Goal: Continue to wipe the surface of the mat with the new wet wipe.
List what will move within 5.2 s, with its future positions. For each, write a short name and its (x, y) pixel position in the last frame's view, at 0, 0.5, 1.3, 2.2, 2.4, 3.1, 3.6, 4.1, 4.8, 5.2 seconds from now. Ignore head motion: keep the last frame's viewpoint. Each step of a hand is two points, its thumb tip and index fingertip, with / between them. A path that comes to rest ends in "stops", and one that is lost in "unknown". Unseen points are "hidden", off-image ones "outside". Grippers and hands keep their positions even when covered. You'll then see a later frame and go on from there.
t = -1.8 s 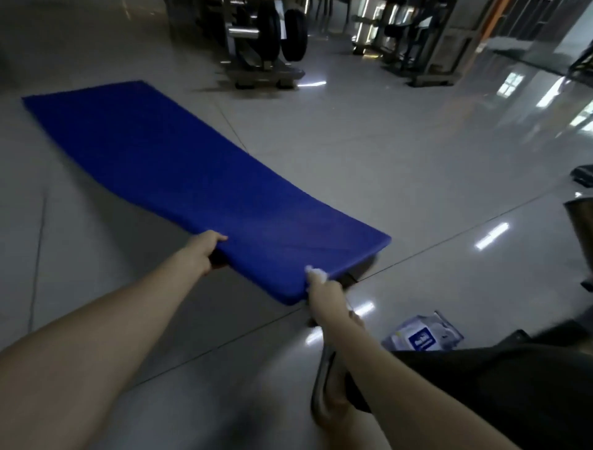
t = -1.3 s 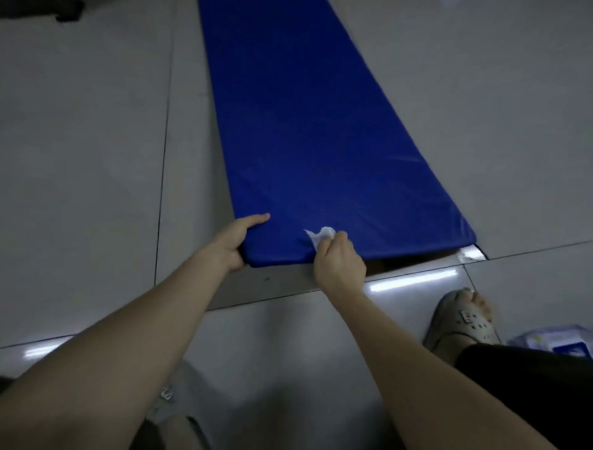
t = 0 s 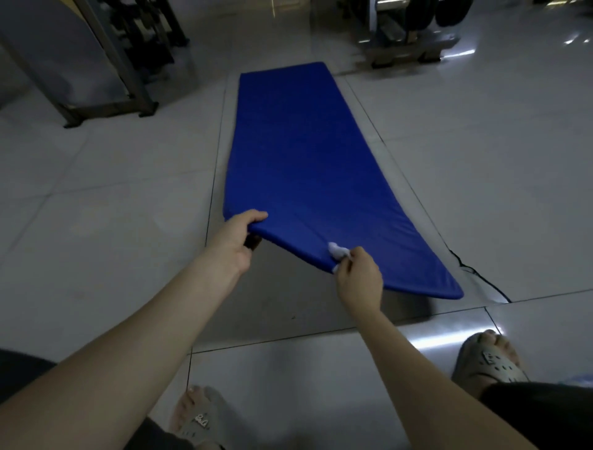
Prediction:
blue padded gym mat: (306, 158) (295, 156) (289, 154) (279, 159) (275, 161) (279, 159) (277, 158) (272, 156) (307, 168) (427, 179)
crumpled white wet wipe: (338, 252) (342, 257) (294, 235) (328, 259) (357, 277) (340, 262) (369, 295) (369, 287) (368, 272) (393, 288)
left hand: (267, 219)/(258, 213) (241, 205)/(229, 206) (282, 220)/(274, 219) (249, 217)/(244, 216) (247, 217)/(238, 215) (277, 230)/(263, 226) (251, 213)/(238, 209) (198, 211)/(195, 211) (237, 212)/(213, 221) (269, 199)/(267, 205)
right hand: (342, 257)/(345, 266) (346, 263)/(353, 271) (297, 233)/(299, 249) (334, 267)/(337, 274) (358, 279)/(363, 286) (343, 265)/(347, 275) (377, 295)/(370, 298) (382, 224)/(359, 239) (352, 232)/(356, 240) (382, 245)/(389, 258)

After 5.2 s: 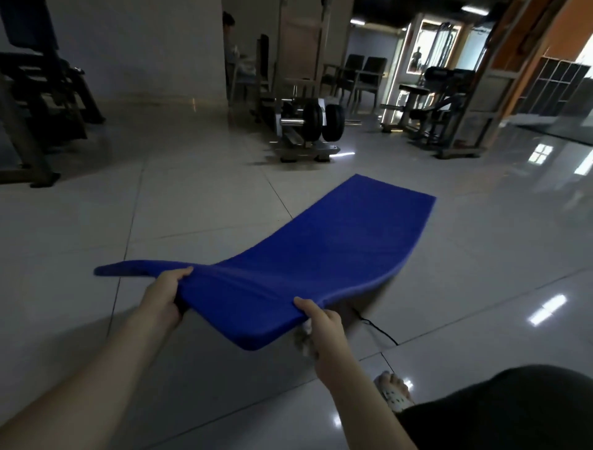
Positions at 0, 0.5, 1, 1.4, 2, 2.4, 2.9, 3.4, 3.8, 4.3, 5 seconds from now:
blue padded gym mat: (320, 251) (373, 271) (314, 283) (269, 287) (254, 296) (258, 292) (258, 292) (258, 292) (258, 292) (258, 292) (316, 288)
crumpled white wet wipe: (304, 336) (302, 319) (251, 360) (149, 383) (219, 391) (146, 425) (209, 402) (275, 372) (213, 400) (239, 387) (321, 353)
left hand: (196, 271)/(193, 276) (239, 289)/(235, 287) (184, 335)/(181, 330) (135, 360)/(128, 360) (144, 383)/(133, 388) (147, 394)/(131, 403) (178, 403)/(142, 399) (179, 402)/(142, 396) (178, 402)/(141, 397) (178, 403)/(155, 393) (251, 383)/(243, 385)
right hand: (293, 302)/(299, 312) (293, 295)/(301, 304) (255, 337)/(254, 345) (159, 385)/(155, 383) (224, 392)/(223, 393) (157, 420)/(155, 422) (211, 404)/(212, 403) (276, 375)/(278, 376) (217, 399)/(220, 404) (241, 386)/(243, 391) (321, 348)/(321, 357)

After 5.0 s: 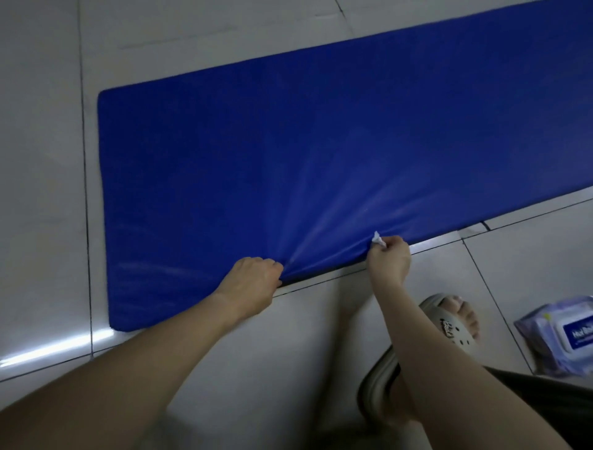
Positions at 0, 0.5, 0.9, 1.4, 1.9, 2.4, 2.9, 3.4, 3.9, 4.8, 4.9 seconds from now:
blue padded gym mat: (380, 144) (279, 177) (297, 172) (297, 172) (297, 172) (297, 172) (297, 172) (296, 166) (214, 181) (221, 177) (221, 177)
crumpled white wet wipe: (378, 240) (193, 310) (284, 278) (258, 286) (202, 304) (275, 281) (386, 255) (386, 255) (242, 257) (232, 286) (221, 292)
left hand: (280, 276)/(269, 282) (101, 337)/(83, 343) (170, 326)/(158, 312) (169, 320)/(164, 308) (174, 320)/(169, 302) (171, 318)/(169, 301) (261, 295)/(258, 283) (279, 280)/(276, 286) (182, 305)/(171, 314) (183, 304)/(188, 303) (182, 305)/(188, 301)
right hand: (380, 236)/(377, 245) (200, 316)/(199, 309) (287, 282)/(290, 285) (265, 291)/(265, 288) (206, 304)/(210, 303) (274, 284)/(277, 287) (387, 253)/(393, 256) (389, 248)/(384, 256) (246, 251)/(252, 257) (234, 287)/(236, 287) (219, 294)/(224, 295)

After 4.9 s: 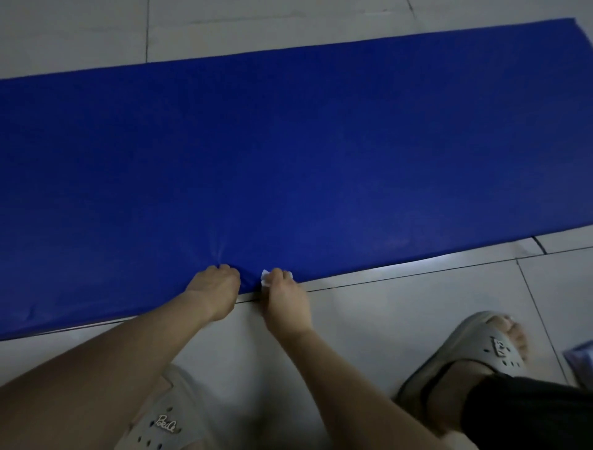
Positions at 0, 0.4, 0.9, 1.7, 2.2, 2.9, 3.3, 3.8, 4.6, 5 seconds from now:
blue padded gym mat: (264, 167) (264, 167) (264, 167) (264, 167) (283, 159) (175, 156) stops
crumpled white wet wipe: (267, 277) (378, 256) (337, 263) (404, 245) (431, 243) (308, 245) (353, 234) (301, 239) (342, 222) (246, 246)
left hand: (227, 285)/(231, 282) (224, 284)/(231, 281) (223, 283)/(232, 281) (224, 285)/(227, 286) (311, 265)/(316, 268) (177, 267)/(170, 272) (211, 269)/(196, 251) stops
right hand: (266, 280)/(268, 281) (377, 254)/(379, 265) (336, 263)/(342, 270) (405, 243)/(414, 247) (443, 242)/(444, 250) (314, 239)/(323, 251) (358, 232)/(361, 241) (306, 240)/(313, 248) (348, 226)/(351, 230) (249, 249)/(254, 252)

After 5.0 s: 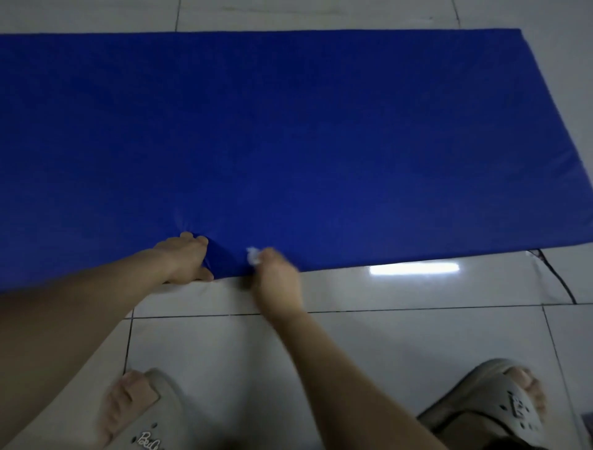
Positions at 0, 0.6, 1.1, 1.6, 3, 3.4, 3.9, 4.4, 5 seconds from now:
blue padded gym mat: (196, 150) (196, 150) (241, 145) (185, 150) (202, 151) (202, 151) (202, 151) (202, 151) (253, 148)
crumpled white wet wipe: (254, 256) (398, 247) (395, 239) (261, 268) (267, 264) (416, 260) (341, 262) (360, 264) (462, 259)
left hand: (215, 273)/(201, 253) (212, 276)/(204, 263) (339, 258)/(326, 255) (237, 275)/(222, 276) (258, 267)/(240, 272) (255, 266)/(240, 268) (255, 267)/(240, 272) (258, 268)/(240, 269) (376, 264)/(366, 259)
right hand: (257, 260)/(262, 263) (404, 246)/(410, 252) (399, 248)/(398, 249) (270, 273)/(273, 274) (272, 271)/(275, 270) (412, 263)/(414, 271) (342, 273)/(343, 271) (359, 270)/(361, 276) (471, 262)/(468, 271)

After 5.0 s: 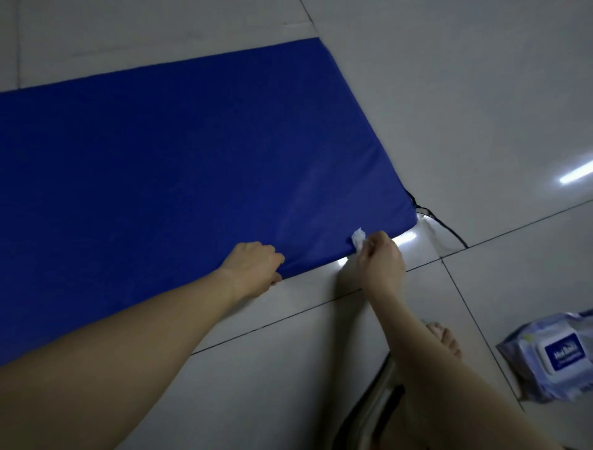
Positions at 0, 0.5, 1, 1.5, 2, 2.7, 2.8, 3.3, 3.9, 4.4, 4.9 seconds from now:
blue padded gym mat: (107, 195) (55, 200) (19, 213) (19, 213) (19, 213) (19, 213) (19, 213) (19, 213) (21, 212) (39, 203) (39, 203)
crumpled white wet wipe: (359, 239) (278, 255) (208, 274) (207, 271) (205, 269) (202, 267) (168, 276) (252, 254) (195, 278) (328, 252) (316, 246)
left hand: (280, 270)/(270, 268) (196, 289)/(181, 298) (177, 300)/(163, 302) (172, 294)/(178, 294) (175, 297)/(168, 299) (177, 297)/(169, 298) (173, 294)/(177, 291) (178, 298)/(171, 296) (185, 295)/(175, 290) (217, 292)/(208, 259) (219, 292)/(209, 258)
right hand: (366, 240)/(367, 249) (277, 259)/(278, 266) (209, 274)/(213, 276) (174, 301)/(171, 298) (215, 271)/(219, 273) (202, 265)/(213, 270) (174, 290)/(180, 290) (244, 265)/(247, 259) (209, 288)/(207, 277) (330, 247)/(330, 253) (320, 241)/(322, 245)

